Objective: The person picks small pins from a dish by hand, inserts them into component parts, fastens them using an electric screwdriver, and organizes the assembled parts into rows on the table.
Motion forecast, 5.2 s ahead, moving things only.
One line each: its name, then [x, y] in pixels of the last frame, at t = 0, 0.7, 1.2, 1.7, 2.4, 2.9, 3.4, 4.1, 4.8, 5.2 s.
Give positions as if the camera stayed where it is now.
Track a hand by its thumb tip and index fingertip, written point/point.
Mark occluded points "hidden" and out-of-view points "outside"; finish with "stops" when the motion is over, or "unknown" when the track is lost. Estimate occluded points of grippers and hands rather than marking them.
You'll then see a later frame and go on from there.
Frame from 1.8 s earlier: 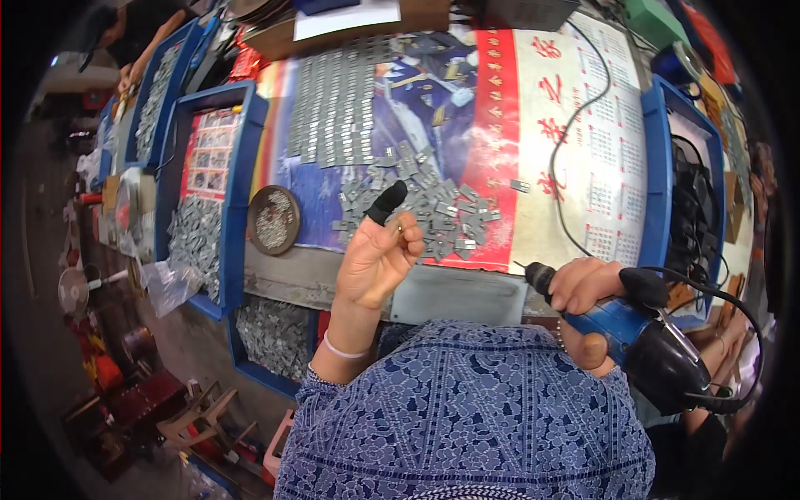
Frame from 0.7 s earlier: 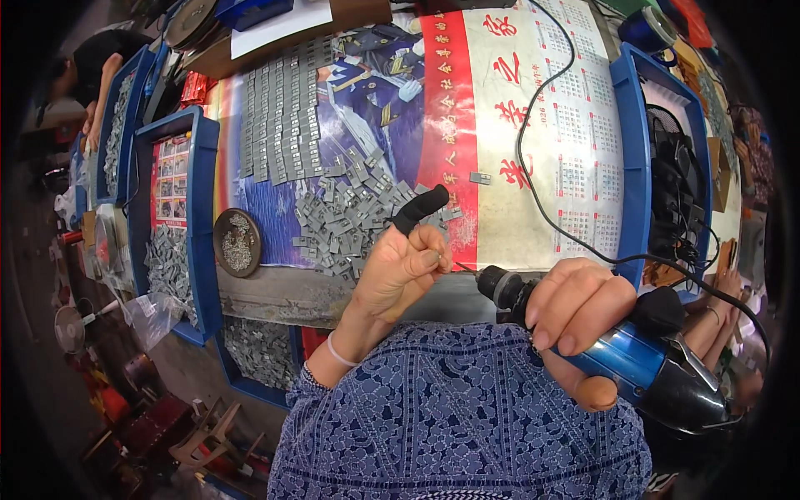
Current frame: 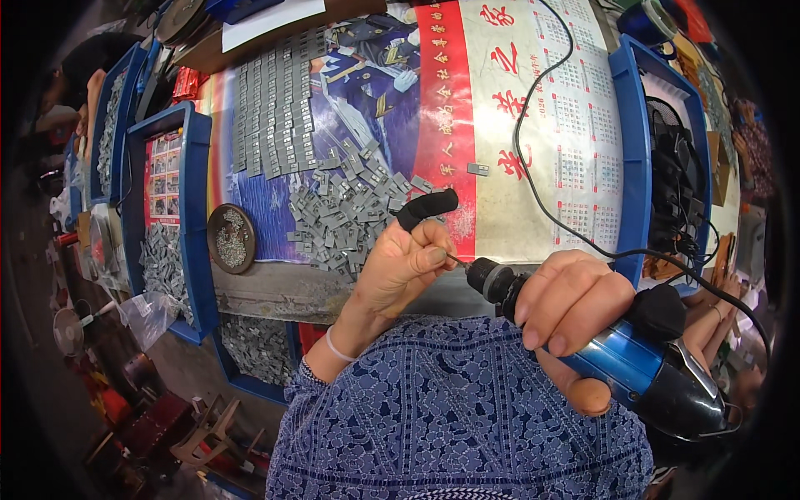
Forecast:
blue and black electric screwdriver: [622, 359] [624, 336] [640, 299] [638, 292] [637, 298] [633, 284] [601, 250] [574, 243] [557, 226] [564, 235]
small gray component part: [478, 169] [478, 169] [478, 169] [478, 169] [478, 169] [478, 169] [481, 199] [482, 199] hidden hidden
tiny metal pin: [449, 256] [457, 240] [516, 205] [503, 218] [500, 222] [510, 195] [494, 180] [482, 176] hidden hidden
left hand: [440, 253]/[447, 199] [444, 232]/[449, 197] [490, 191]/[494, 166] [497, 206]/[507, 197] [492, 205]/[503, 200] [472, 170]/[481, 129] [471, 208]/[493, 167] [469, 211]/[487, 177] [472, 214]/[489, 170] [474, 209]/[495, 169]
right hand: [581, 437]/[570, 344] [589, 413]/[576, 317] [620, 350]/[606, 274] [619, 355]/[605, 276] [595, 355]/[594, 277] [607, 329]/[592, 259] [571, 275]/[560, 228] [517, 271]/[571, 182] [502, 261]/[521, 201] [510, 264]/[541, 191]

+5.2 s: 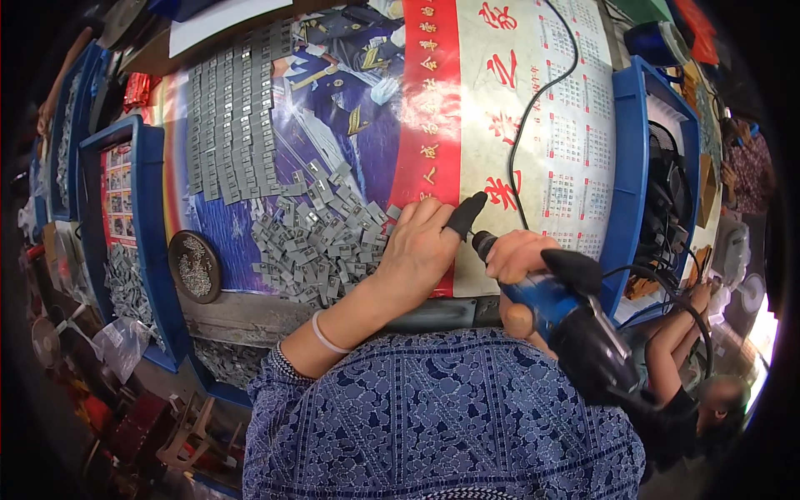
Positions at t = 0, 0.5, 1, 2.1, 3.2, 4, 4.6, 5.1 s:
blue and black electric screwdriver: [558, 311] [597, 334] [580, 340] [569, 348] [589, 368] [566, 375] [567, 371] [565, 361]
short row of gray component parts: hidden hidden hidden hidden [431, 135] [455, 164] stops
left hand: [454, 239]/[481, 199] [423, 248]/[448, 207] [360, 119]/[335, 97] [374, 45]/[343, 40] [501, 190]/[467, 170] [201, 256]/[191, 257] [191, 251]/[188, 258] [176, 264]/[174, 261]
right hand: [496, 332]/[540, 263] [567, 344]/[560, 297] [527, 347]/[531, 303] [514, 353]/[525, 317] [551, 370]/[561, 338] [517, 382]/[539, 314] [518, 376]/[546, 306] [517, 366]/[551, 289]

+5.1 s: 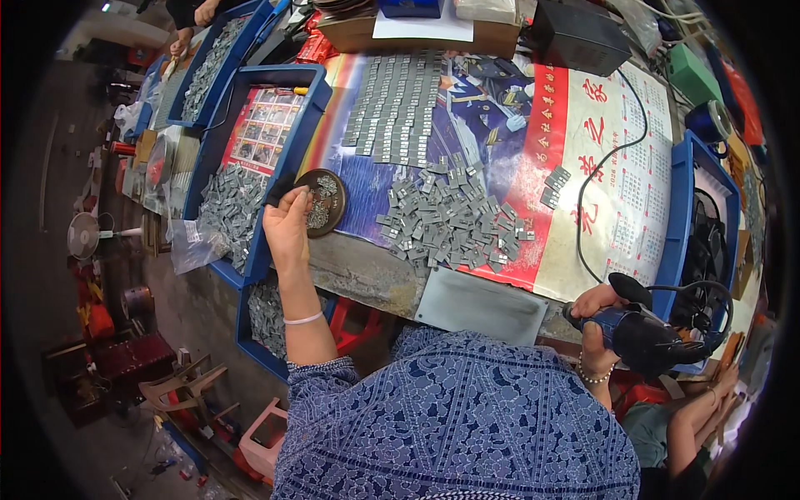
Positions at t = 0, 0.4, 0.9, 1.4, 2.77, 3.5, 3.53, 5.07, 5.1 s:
blue and black electric screwdriver: [622, 330] [623, 332] [661, 359] [649, 373] [623, 375] [626, 367] [628, 367] [656, 338] [656, 339]
tiny metal pin: hidden hidden [492, 238] [527, 257] [540, 264] [541, 264] [542, 264] [586, 251] [587, 251]
left hand: [302, 193]/[300, 191] [325, 203]/[324, 175] [489, 240]/[495, 207] [521, 251]/[531, 249] [535, 253]/[547, 253] [537, 255]/[544, 254] [538, 255]/[544, 254] [536, 242]/[532, 222] [535, 243]/[529, 226]
right hand: [586, 326]/[615, 271] [586, 328]/[618, 275] [635, 389]/[633, 332] [607, 418]/[621, 350] [577, 401]/[592, 350] [578, 396]/[596, 339] [580, 394]/[598, 336] [622, 375]/[634, 316] [622, 374]/[633, 315]

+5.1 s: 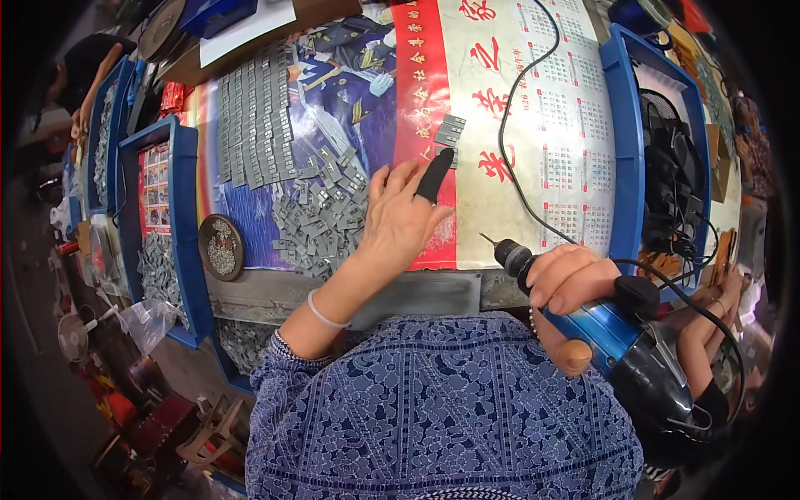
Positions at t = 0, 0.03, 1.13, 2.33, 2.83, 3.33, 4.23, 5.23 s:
blue and black electric screwdriver: [605, 336] [606, 335] [558, 268] [540, 240] [586, 265] [574, 298] [551, 312] [563, 386]
small gray component part: [451, 164] [451, 164] [467, 204] hidden hidden hidden hidden hidden
tiny metal pin: [481, 234] [484, 233] [465, 193] hidden hidden hidden hidden hidden
left hand: [446, 211]/[435, 190] [446, 212]/[433, 194] [456, 219]/[472, 175] [460, 220]/[477, 176] [458, 221]/[476, 185] [316, 240]/[299, 230] [227, 233]/[222, 239] [390, 244]/[403, 225]
right hand: [559, 389]/[568, 309] [558, 387]/[567, 307] [506, 298]/[522, 242] [483, 273]/[510, 197] [547, 265]/[550, 232] [540, 310]/[543, 266] [492, 318]/[505, 277] [510, 440]/[513, 356]

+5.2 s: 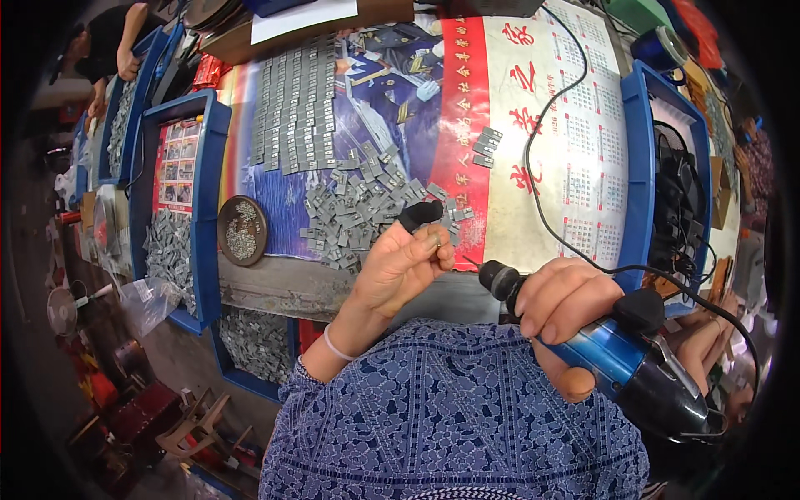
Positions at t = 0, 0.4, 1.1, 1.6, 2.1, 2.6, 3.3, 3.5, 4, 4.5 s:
blue and black electric screwdriver: [605, 356] [585, 361] [576, 363] [571, 369] [566, 366] [570, 355] [562, 363] [565, 361] [600, 345] [618, 313]
small gray component part: [482, 161] [482, 161] [482, 161] [482, 161] [482, 161] [482, 161] [482, 161] [482, 161] [482, 161] [487, 182]
tiny metal pin: [439, 240] [451, 247] [455, 246] [459, 249] [460, 247] [462, 244] [464, 242] [465, 243] [493, 224] [526, 215]
left hand: [430, 240]/[442, 224] [444, 237]/[457, 232] [449, 232]/[462, 215] [452, 236]/[463, 222] [452, 234]/[461, 226] [455, 231]/[465, 229] [454, 238]/[467, 236] [455, 240]/[467, 239] [459, 233]/[471, 222] [480, 214]/[468, 196]
right hand: [560, 412]/[563, 333] [528, 411]/[532, 335] [518, 403]/[526, 338] [515, 409]/[522, 340] [524, 412]/[525, 336] [522, 402]/[524, 325] [515, 402]/[521, 333] [517, 399]/[524, 330] [546, 382]/[558, 311] [565, 344]/[585, 283]

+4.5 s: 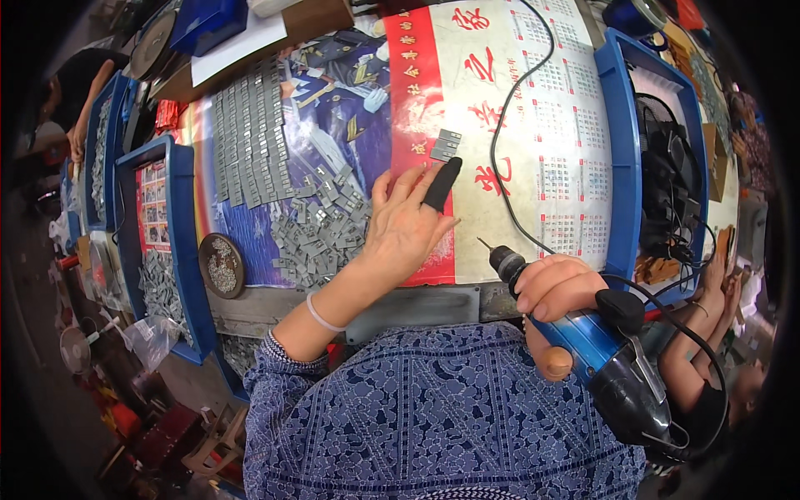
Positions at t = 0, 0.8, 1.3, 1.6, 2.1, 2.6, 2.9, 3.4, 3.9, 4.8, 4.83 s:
blue and black electric screwdriver: [588, 344] [556, 307] [537, 290] [527, 290] [525, 284] [521, 288] [561, 279] [561, 303] [539, 324] [532, 311] [531, 311]
small gray component part: [450, 191] [460, 227] hidden hidden hidden hidden hidden hidden hidden hidden hidden
tiny metal pin: [479, 239] [461, 221] hidden hidden hidden hidden hidden hidden hidden hidden hidden
left hand: [449, 223]/[434, 206] [453, 239]/[471, 201] [449, 247]/[459, 218] [451, 241]/[471, 202] [456, 241]/[471, 202] [455, 239]/[472, 200] [453, 240]/[472, 207] [328, 254]/[316, 238] [229, 247]/[224, 250] [203, 259]/[204, 258] [204, 259]/[204, 257]
right hand: [527, 378]/[549, 312] [494, 336]/[509, 279] [491, 328]/[533, 237] [475, 324]/[505, 242] [473, 315]/[498, 259] [469, 312]/[489, 249] [514, 284]/[519, 248] [529, 318]/[531, 274] [496, 334]/[506, 292] [477, 319]/[488, 286] [476, 319]/[487, 286]

